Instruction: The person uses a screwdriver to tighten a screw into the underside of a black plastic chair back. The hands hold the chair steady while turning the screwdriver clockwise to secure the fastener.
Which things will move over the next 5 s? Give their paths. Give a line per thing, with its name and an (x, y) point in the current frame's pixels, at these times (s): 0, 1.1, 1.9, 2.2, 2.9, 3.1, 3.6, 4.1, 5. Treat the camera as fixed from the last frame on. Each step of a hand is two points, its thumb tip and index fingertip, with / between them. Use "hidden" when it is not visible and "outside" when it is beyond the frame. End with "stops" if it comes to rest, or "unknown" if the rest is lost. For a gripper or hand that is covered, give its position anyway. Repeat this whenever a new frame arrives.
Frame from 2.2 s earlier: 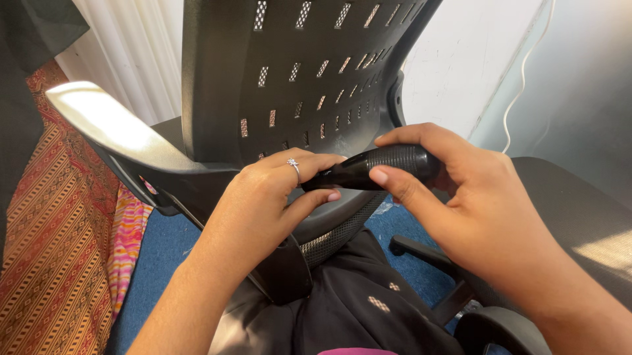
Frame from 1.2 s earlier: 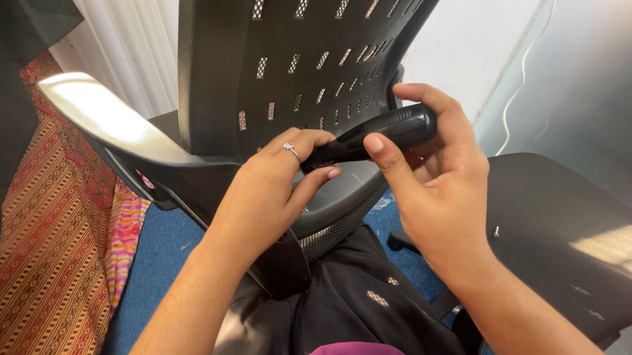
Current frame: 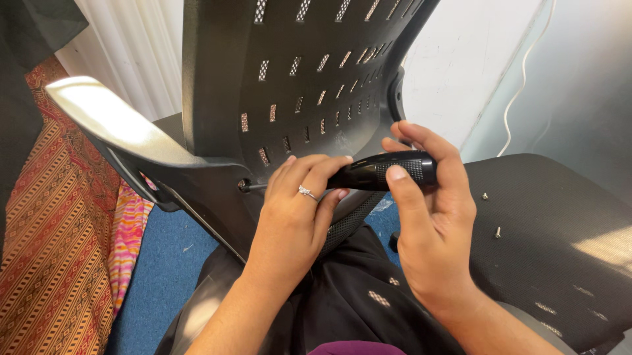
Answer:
black-handled screwdriver: (357, 176) (361, 187) (360, 196) (357, 193) (357, 193) (358, 190) (358, 188) (358, 194) (357, 193)
left hand: (342, 190)/(344, 157) (341, 203)/(351, 167) (335, 203)/(343, 176) (346, 204)/(347, 173) (341, 204)/(346, 174) (342, 205)/(346, 173) (348, 203)/(343, 174) stops
right hand: (399, 175)/(409, 132) (408, 187)/(411, 162) (398, 221)/(409, 177) (403, 219)/(397, 182) (398, 217)/(405, 178) (394, 220)/(401, 171) (416, 180)/(416, 171) (383, 191)/(378, 205) (400, 181)/(393, 219)

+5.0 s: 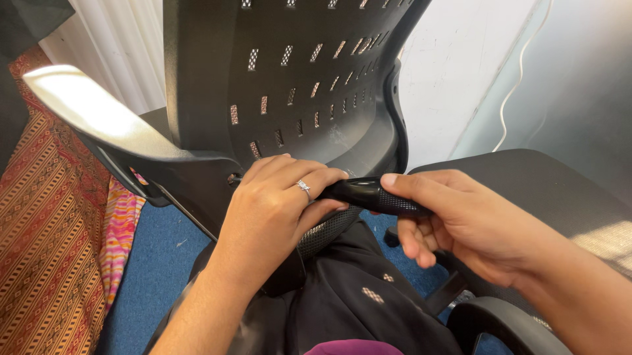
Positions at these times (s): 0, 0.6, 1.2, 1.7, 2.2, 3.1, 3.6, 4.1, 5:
left hand: (344, 204)/(338, 173) (337, 209)/(339, 177) (334, 204)/(339, 173) (337, 209)/(338, 176) (332, 206)/(334, 177) (338, 200)/(333, 174) (339, 197)/(332, 171) (335, 196)/(329, 166) (332, 198)/(330, 166)
right hand: (394, 178)/(387, 217) (382, 230)/(374, 180) (387, 200)/(384, 217) (374, 226)/(354, 175) (374, 186)/(375, 198) (370, 219)/(365, 174) (383, 186)/(381, 182) (383, 212)/(373, 164) (384, 212)/(369, 166)

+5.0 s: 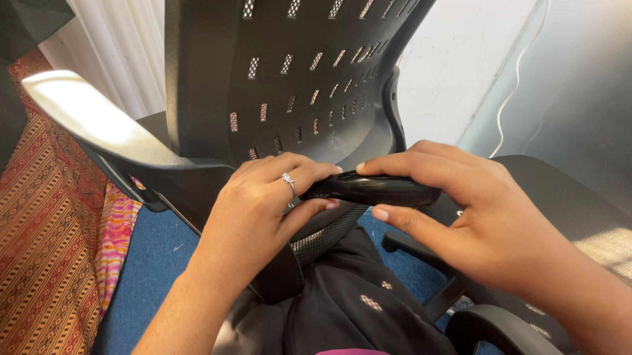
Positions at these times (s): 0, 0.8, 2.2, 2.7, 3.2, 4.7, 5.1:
black-handled screwdriver: (350, 186) (345, 221) (340, 228) (344, 224) (343, 232) (350, 188) (346, 182)
left hand: (333, 204)/(331, 172) (335, 235)/(338, 205) (334, 241)/(337, 211) (333, 233)/(337, 207) (336, 243)/(341, 212) (330, 208)/(330, 174) (328, 201)/(326, 172)
right hand: (385, 218)/(370, 172) (362, 228)/(355, 229) (366, 267)/(359, 218) (400, 219)/(357, 248) (370, 272)/(349, 230) (375, 227)/(352, 206) (386, 183)/(405, 153)

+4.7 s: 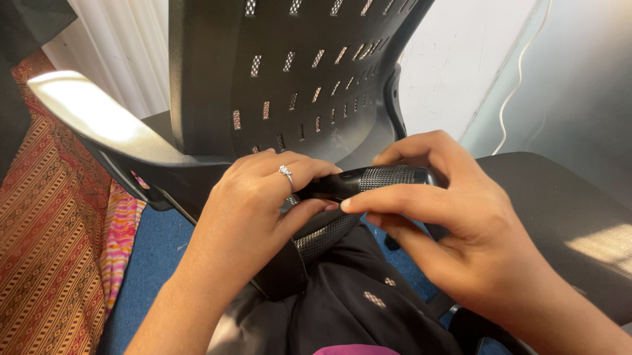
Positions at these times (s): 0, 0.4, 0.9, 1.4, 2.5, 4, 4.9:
black-handled screwdriver: (350, 183) (346, 177) (347, 170) (336, 163) (333, 153) (365, 212) (355, 222)
left hand: (330, 204)/(329, 170) (328, 197)/(326, 168) (330, 191)/(328, 155) (326, 185)/(320, 150) (325, 178)/(314, 142) (349, 226)/(377, 192) (337, 235)/(370, 209)
right hand: (375, 221)/(351, 201) (385, 178)/(404, 148) (390, 192)/(390, 138) (372, 170)/(376, 115) (381, 145)/(390, 96) (389, 215)/(386, 206) (369, 235)/(368, 226)

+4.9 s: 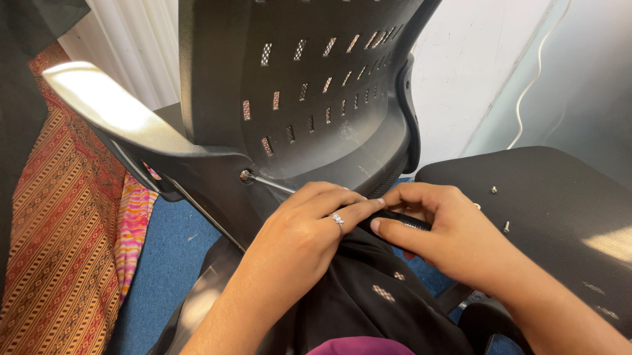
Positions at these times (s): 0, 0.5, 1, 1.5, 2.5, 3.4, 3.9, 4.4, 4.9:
black-handled screwdriver: (361, 214) (337, 233) (325, 231) (346, 210) (342, 212) (353, 199) (354, 194) (348, 198) (351, 187)
left hand: (344, 227)/(376, 201) (314, 236)/(319, 217) (288, 206)/(299, 224) (285, 188)/(302, 191) (277, 178)/(300, 177) (288, 179)/(311, 184) (287, 178)/(312, 176) (282, 177)/(310, 177) (277, 173)/(306, 170)
right hand: (375, 227)/(375, 219) (363, 254)/(366, 234) (346, 269)/(350, 240) (423, 218)/(418, 233) (415, 231)/(413, 216) (408, 218)/(427, 164) (402, 210)/(404, 180) (390, 238)/(397, 193) (406, 214)/(418, 175)

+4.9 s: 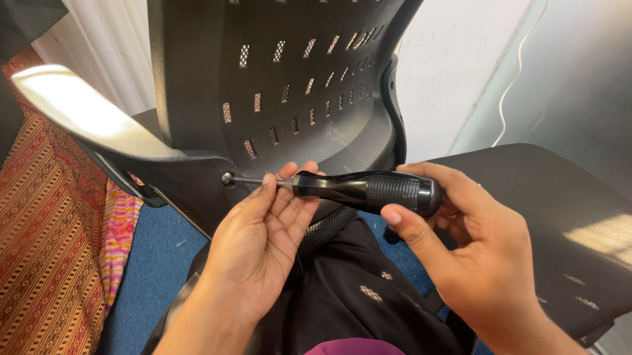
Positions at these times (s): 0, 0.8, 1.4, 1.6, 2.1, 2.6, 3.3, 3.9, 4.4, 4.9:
black-handled screwdriver: (338, 188) (336, 186) (335, 187) (337, 187) (341, 187) (338, 185) (333, 176) (336, 175) (335, 180) (337, 182)
left hand: (263, 176)/(293, 172) (264, 174)/(284, 174) (262, 178)/(285, 179) (263, 176)/(286, 180) (270, 174)/(298, 182) (268, 167)/(292, 171) (270, 163)/(291, 173) (266, 162)/(294, 180) (264, 170)/(294, 172) (268, 170)/(297, 183)
right hand: (392, 216)/(405, 175) (412, 193)/(408, 186) (402, 225)/(385, 172) (408, 203)/(413, 153) (400, 214)/(404, 166) (410, 188)/(415, 168) (405, 211)/(386, 149) (398, 199)/(394, 145) (399, 188)/(407, 141) (396, 212)/(401, 170)

